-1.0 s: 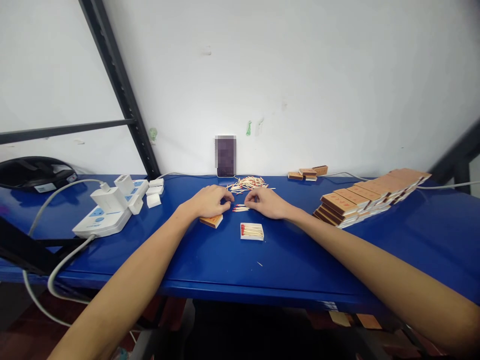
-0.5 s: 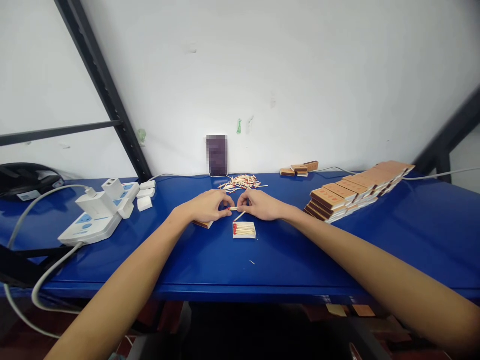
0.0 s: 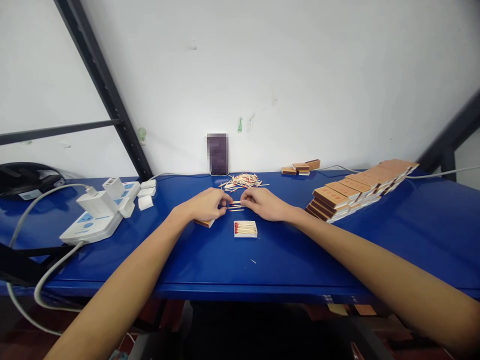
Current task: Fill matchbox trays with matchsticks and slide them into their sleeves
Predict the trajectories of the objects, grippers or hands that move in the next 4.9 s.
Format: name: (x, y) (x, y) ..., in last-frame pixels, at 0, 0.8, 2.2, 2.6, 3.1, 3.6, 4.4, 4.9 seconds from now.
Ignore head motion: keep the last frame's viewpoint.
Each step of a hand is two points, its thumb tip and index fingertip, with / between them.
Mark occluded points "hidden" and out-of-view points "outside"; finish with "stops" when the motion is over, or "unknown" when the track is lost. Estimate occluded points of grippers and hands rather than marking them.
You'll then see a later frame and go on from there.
small bunch of matchsticks: (235, 206) (237, 207) (240, 205) (240, 205) (239, 208) (236, 210) (249, 226) (246, 228)
left hand: (224, 210)/(232, 208) (243, 221)/(238, 201) (236, 210)/(234, 208) (234, 210)/(234, 208) (234, 210)/(234, 208) (235, 210)/(230, 212) (247, 230)/(243, 231) (240, 241)/(241, 222)
right hand: (242, 202)/(243, 206) (246, 220)/(241, 204) (251, 202)/(245, 202) (250, 202)/(244, 202) (243, 204)/(244, 206) (239, 211)/(242, 214) (252, 227)/(259, 233) (256, 226)/(250, 221)

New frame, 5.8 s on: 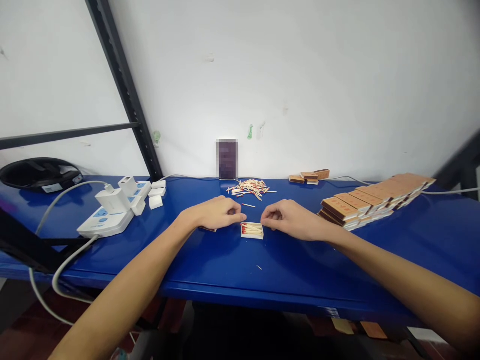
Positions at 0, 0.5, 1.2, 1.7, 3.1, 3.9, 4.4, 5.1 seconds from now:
white tray filled with matches: (252, 231) (252, 231) (270, 251) (225, 210) (254, 227) hidden hidden hidden
brown matchbox sleeve: (209, 229) (209, 224) (208, 218) (273, 215) (265, 231) (272, 233) (270, 235) (283, 234)
left hand: (248, 220)/(235, 226) (249, 227)/(235, 229) (279, 268)/(272, 246) (234, 220)/(226, 212) (258, 239)/(266, 219) (263, 234)/(281, 207) (259, 228)/(280, 209) (252, 223)/(261, 224)
right hand: (262, 222)/(263, 227) (256, 225)/(259, 226) (206, 227)/(213, 215) (270, 222)/(261, 207) (259, 237)/(254, 221) (272, 238)/(267, 226) (271, 239)/(260, 228) (285, 237)/(281, 234)

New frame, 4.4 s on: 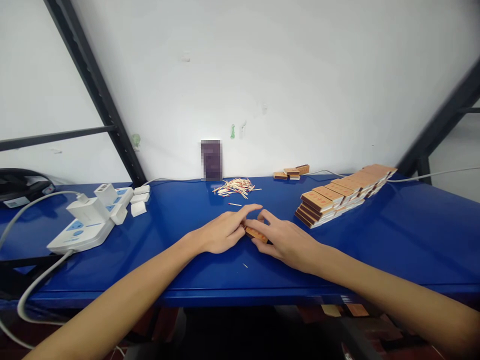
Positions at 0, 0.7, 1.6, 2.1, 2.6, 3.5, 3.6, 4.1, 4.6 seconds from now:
brown matchbox sleeve: (256, 233) (268, 231) (296, 216) (305, 217) stops
empty white matchbox tray: (140, 198) (140, 198) (140, 198) (157, 196) (170, 194) (180, 201) stops
empty white matchbox tray: (142, 190) (142, 190) (142, 190) (142, 190) (142, 190) (142, 190) (142, 190) (153, 188) (230, 238)
empty white matchbox tray: hidden hidden hidden hidden hidden (156, 204) (155, 204) (145, 202) (145, 202)
brown matchbox sleeve: (292, 171) (292, 171) (292, 171) (292, 171) (282, 168) (273, 178) (272, 180) (253, 174) (260, 218)
brown matchbox sleeve: (281, 176) (281, 176) (281, 176) (281, 176) (281, 176) (263, 184) (262, 183) (267, 186) (273, 190)
brown matchbox sleeve: (294, 177) (294, 177) (294, 177) (294, 177) (285, 174) (279, 184) stops
brown matchbox sleeve: (303, 169) (303, 169) (303, 169) hidden hidden (292, 182) (295, 186) stops
left hand: (244, 227)/(263, 207) (237, 223)/(247, 223) (239, 225)/(245, 222) (156, 195)/(147, 188) (180, 211)/(180, 202) (163, 191)/(157, 187) (163, 190)/(157, 188) (151, 187)/(155, 187) (230, 233)/(234, 234)
right hand: (256, 238)/(245, 228) (269, 234)/(266, 231) (303, 223)/(300, 225) (295, 171)/(287, 158) (290, 181)/(277, 169) (280, 188)/(267, 178) (279, 190)/(265, 177) (254, 183)/(253, 179) (243, 205)/(242, 197)

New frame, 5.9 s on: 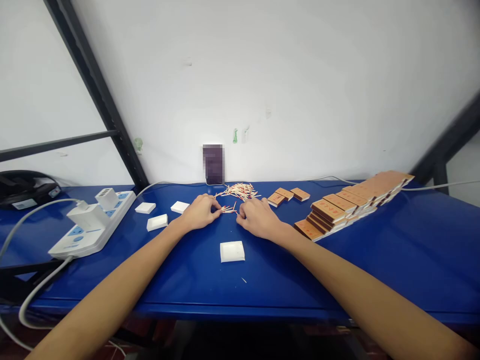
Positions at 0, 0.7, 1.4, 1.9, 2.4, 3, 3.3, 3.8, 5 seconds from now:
small bunch of matchsticks: (229, 209) (232, 210) (233, 208) (232, 207) (231, 210) (226, 210) (222, 214) (221, 215) (227, 221)
left hand: (221, 211)/(223, 212) (231, 213)/(231, 210) (226, 211)/(229, 209) (224, 211)/(233, 206) (223, 210)/(231, 208) (222, 211)/(228, 204) (220, 205)/(226, 202) (219, 213)/(229, 212) (218, 218)/(229, 216)
right hand: (240, 215)/(244, 221) (239, 210)/(239, 212) (247, 206)/(246, 210) (243, 205)/(246, 210) (241, 210)/(244, 214) (235, 212)/(228, 214) (230, 216)/(229, 220) (236, 205)/(234, 205) (235, 211)/(228, 210)

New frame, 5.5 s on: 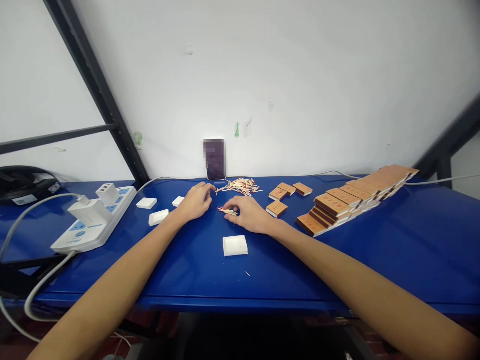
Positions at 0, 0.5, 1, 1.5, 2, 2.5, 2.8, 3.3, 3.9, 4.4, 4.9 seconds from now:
left hand: (209, 197)/(217, 192) (217, 199)/(221, 195) (217, 203)/(222, 205) (219, 195)/(223, 193) (220, 203)/(226, 202) (226, 202)/(232, 203) (217, 197)/(223, 196) (216, 201)/(224, 196) (218, 203)/(224, 206) (220, 208)/(229, 214) (219, 198)/(227, 197)
right hand: (226, 216)/(222, 212) (227, 217)/(222, 219) (236, 205)/(230, 198) (233, 206)/(231, 207) (245, 194)/(238, 192) (254, 193)/(246, 188) (241, 207)/(232, 207) (234, 216)/(234, 217) (250, 200)/(246, 200) (251, 202)/(247, 206) (242, 207)/(232, 209)

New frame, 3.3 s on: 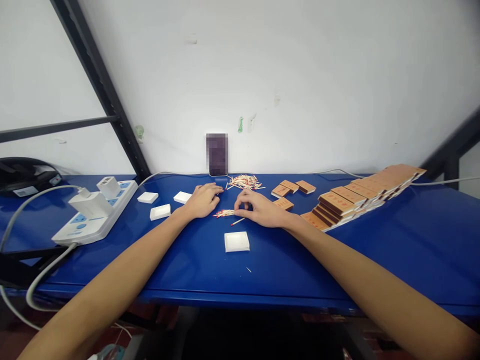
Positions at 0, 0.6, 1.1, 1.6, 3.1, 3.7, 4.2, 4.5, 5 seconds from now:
left hand: (217, 197)/(225, 192) (219, 199)/(225, 202) (221, 204)/(230, 210) (221, 194)/(228, 193) (221, 199)/(232, 200) (223, 200)/(234, 199) (230, 202)/(235, 203) (232, 203)/(234, 204) (227, 199)/(227, 200)
right hand: (236, 212)/(235, 213) (251, 196)/(247, 196) (253, 198)/(248, 203) (243, 203)/(233, 205) (241, 197)/(231, 197) (243, 196)/(238, 195) (246, 195)/(242, 198) (244, 197)/(242, 201) (234, 195)/(234, 198)

